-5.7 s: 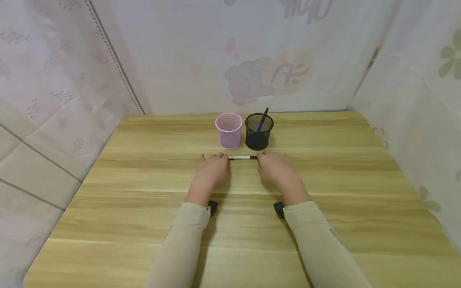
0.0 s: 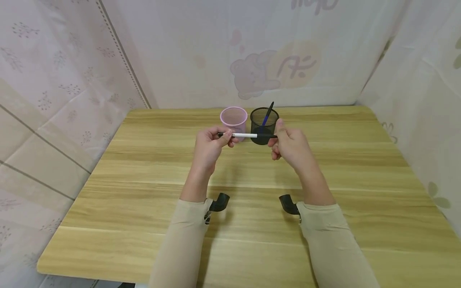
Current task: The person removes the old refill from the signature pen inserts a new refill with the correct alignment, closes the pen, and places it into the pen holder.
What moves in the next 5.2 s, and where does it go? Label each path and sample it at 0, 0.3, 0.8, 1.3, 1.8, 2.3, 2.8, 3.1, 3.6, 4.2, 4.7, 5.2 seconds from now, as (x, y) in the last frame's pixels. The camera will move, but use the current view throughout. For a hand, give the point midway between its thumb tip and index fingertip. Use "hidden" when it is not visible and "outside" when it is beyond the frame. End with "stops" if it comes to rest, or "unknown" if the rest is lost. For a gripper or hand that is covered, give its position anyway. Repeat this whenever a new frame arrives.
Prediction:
right hand: (282, 133) (280, 135) (278, 136) (277, 133) (278, 129) (272, 131) (270, 133) (269, 133) (268, 135) (271, 131) (269, 134) (268, 136)

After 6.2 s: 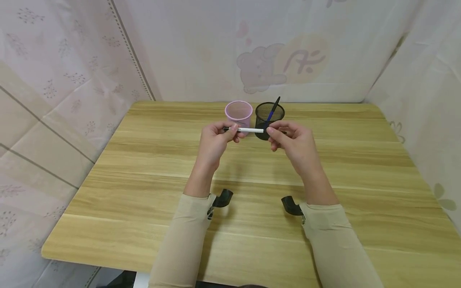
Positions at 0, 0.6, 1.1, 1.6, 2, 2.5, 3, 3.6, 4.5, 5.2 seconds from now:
right hand: (276, 129) (277, 127) (278, 128) (277, 130) (277, 128) (284, 132) (282, 132) (281, 130) (285, 126) (283, 130)

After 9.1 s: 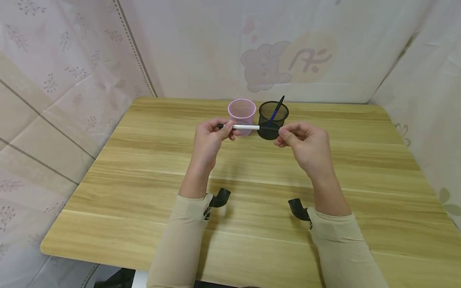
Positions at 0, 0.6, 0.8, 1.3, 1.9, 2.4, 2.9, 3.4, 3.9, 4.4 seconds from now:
white pen barrel with black clip: (240, 126) (237, 126) (235, 125) (229, 125) (225, 124) (223, 124) (221, 125) (233, 134) (255, 146) (263, 150)
black pen grip section: (272, 129) (275, 128) (277, 128) (279, 128) (282, 128) (283, 128) (284, 128) (283, 128) (286, 127) (289, 127)
left hand: (242, 124) (239, 124) (238, 124) (233, 123) (229, 122) (225, 121) (224, 123) (238, 135) (256, 147) (265, 149)
right hand: (287, 132) (291, 131) (292, 130) (294, 130) (297, 130) (298, 131) (298, 130) (299, 129) (300, 129) (303, 129)

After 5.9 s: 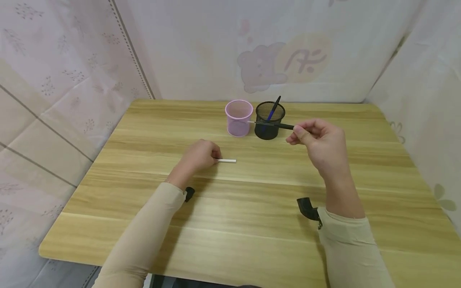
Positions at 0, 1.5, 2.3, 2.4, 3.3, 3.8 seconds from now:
black pen grip section: (286, 126) (279, 130) (277, 133) (277, 133) (280, 132) (283, 131)
thin pen refill: (261, 123) (256, 128) (258, 131) (258, 131) (253, 129) (251, 128)
left hand: (227, 161) (260, 127) (260, 130) (259, 130) (254, 128) (244, 125)
right hand: (300, 129) (292, 132) (289, 134) (289, 134) (292, 134) (295, 133)

